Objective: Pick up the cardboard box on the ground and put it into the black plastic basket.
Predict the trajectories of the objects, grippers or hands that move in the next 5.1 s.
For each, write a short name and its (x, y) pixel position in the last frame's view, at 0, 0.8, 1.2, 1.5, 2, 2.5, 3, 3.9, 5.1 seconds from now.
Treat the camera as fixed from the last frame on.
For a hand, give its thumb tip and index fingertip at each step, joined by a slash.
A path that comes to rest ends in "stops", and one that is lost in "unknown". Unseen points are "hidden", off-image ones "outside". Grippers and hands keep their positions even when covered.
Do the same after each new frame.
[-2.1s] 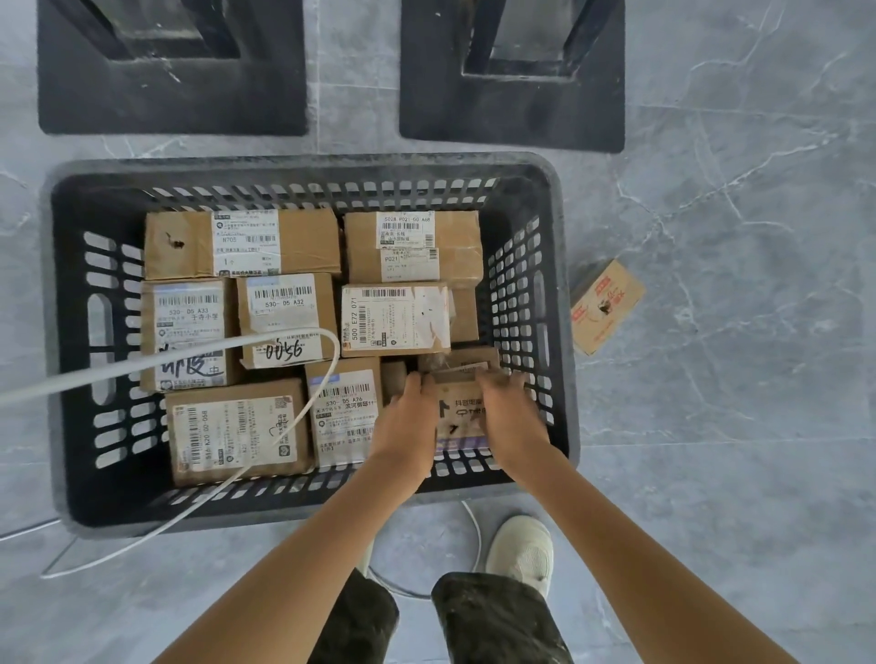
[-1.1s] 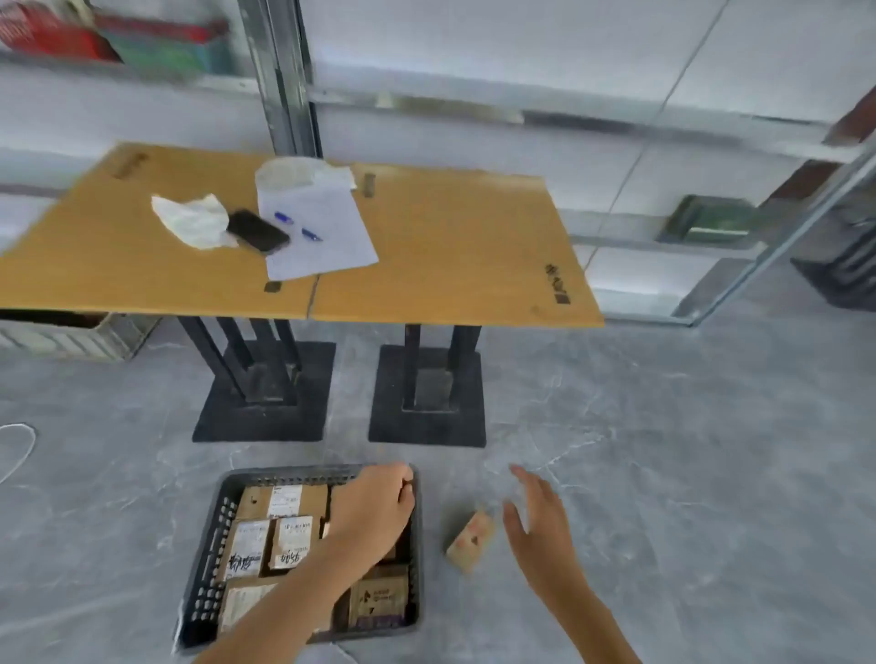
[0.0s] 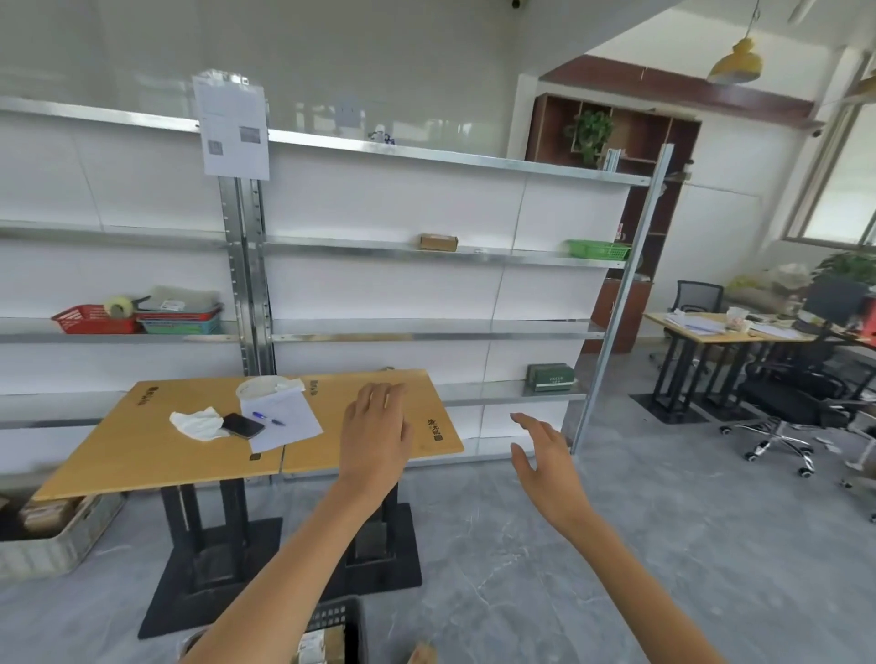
small taped cardboard box with red print: (423, 654) (423, 654) (423, 654) (423, 654) (420, 660) (454, 570) (442, 418) (261, 427) (329, 598)
left hand: (400, 414)/(401, 384) (438, 471)/(437, 455) (425, 521)/(424, 514) (415, 608)/(414, 607) outside/(403, 655) (463, 590)/(433, 565) (449, 433)/(425, 410) (256, 454)/(240, 428) (318, 610)/(316, 595)
right hand: (513, 443)/(510, 413) (526, 484)/(517, 471) (500, 553)/(492, 552) (473, 638)/(467, 643) outside (465, 579)/(458, 586) (451, 437)/(444, 431) (270, 438)/(264, 438) (316, 598)/(339, 561)

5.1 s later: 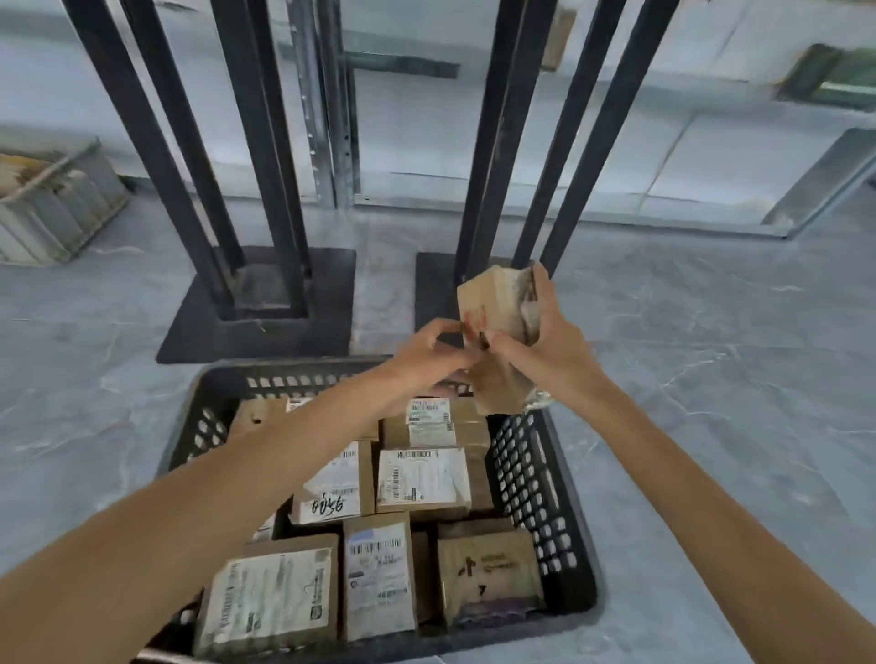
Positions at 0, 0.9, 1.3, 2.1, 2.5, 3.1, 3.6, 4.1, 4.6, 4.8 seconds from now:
small taped cardboard box with red print: (502, 338) (504, 485) (504, 484) (515, 467) (515, 469) (512, 471) (524, 490) (525, 511) (518, 511) (516, 510)
cardboard box with purple stripe: (490, 575) (490, 575) (490, 575) (494, 569) (485, 567) (479, 564) stops
left hand: (483, 356)/(470, 328) (465, 473)/(459, 438) (482, 479)/(472, 438) (516, 585)/(526, 527) (495, 596)/(535, 538) (506, 591)/(530, 532) (496, 598)/(520, 536) (494, 597)/(516, 539) (494, 598)/(514, 534) (491, 593)/(511, 530)
right hand: (485, 326)/(539, 259) (481, 449)/(505, 421) (480, 452)/(500, 417) (492, 427)/(515, 394) (492, 431)/(516, 398) (490, 429)/(513, 397) (495, 448)/(518, 412) (497, 472)/(520, 429) (482, 466)/(503, 439) (479, 459)/(500, 439)

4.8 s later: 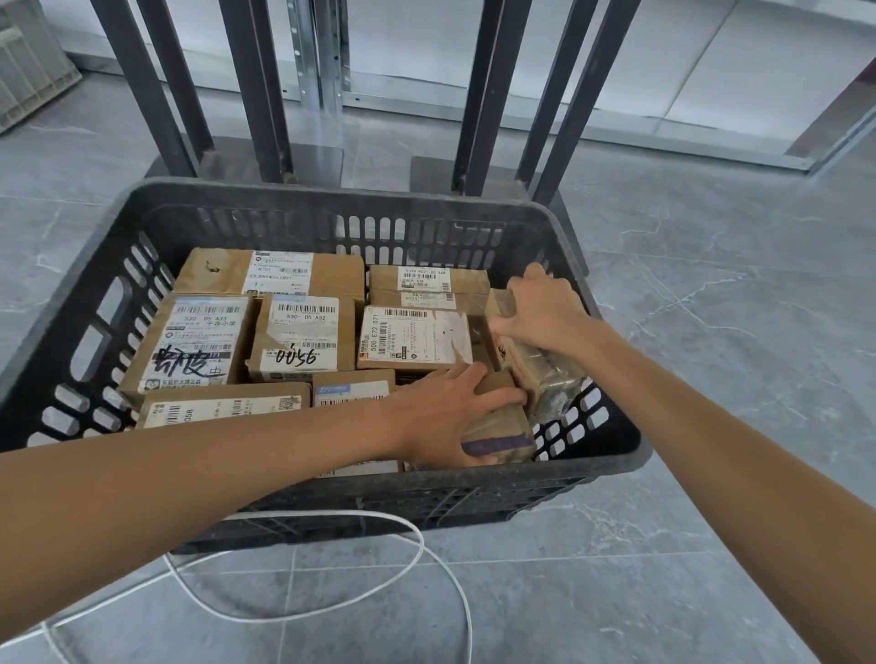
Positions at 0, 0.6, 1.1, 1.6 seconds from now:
small taped cardboard box with red print: (534, 359) (553, 370) (549, 411) (547, 401)
left hand: (500, 456)/(526, 387) (507, 465)/(522, 369) (502, 471)/(517, 384) (506, 366)/(506, 360)
right hand: (486, 318)/(511, 300) (523, 330)/(524, 317) (507, 367)/(514, 354) (492, 295)/(498, 297)

